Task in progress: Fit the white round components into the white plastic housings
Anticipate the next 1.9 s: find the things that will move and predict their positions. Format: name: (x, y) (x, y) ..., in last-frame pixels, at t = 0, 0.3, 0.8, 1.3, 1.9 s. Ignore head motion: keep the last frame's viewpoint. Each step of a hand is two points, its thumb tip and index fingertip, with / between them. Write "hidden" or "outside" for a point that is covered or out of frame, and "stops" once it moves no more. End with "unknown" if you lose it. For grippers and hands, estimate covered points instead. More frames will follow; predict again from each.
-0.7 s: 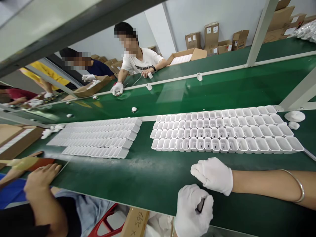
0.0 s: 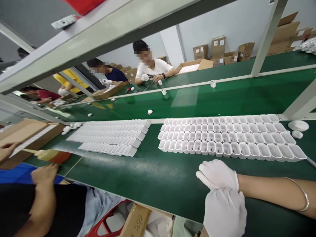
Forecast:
left hand: (239, 193)/(238, 206) (221, 192)/(220, 203) (250, 215)/(245, 218) (196, 194)/(192, 206) unknown
right hand: (203, 175)/(204, 178) (203, 158)/(207, 176) (198, 167)/(196, 185) (194, 166)/(200, 188) (199, 188)/(208, 198)

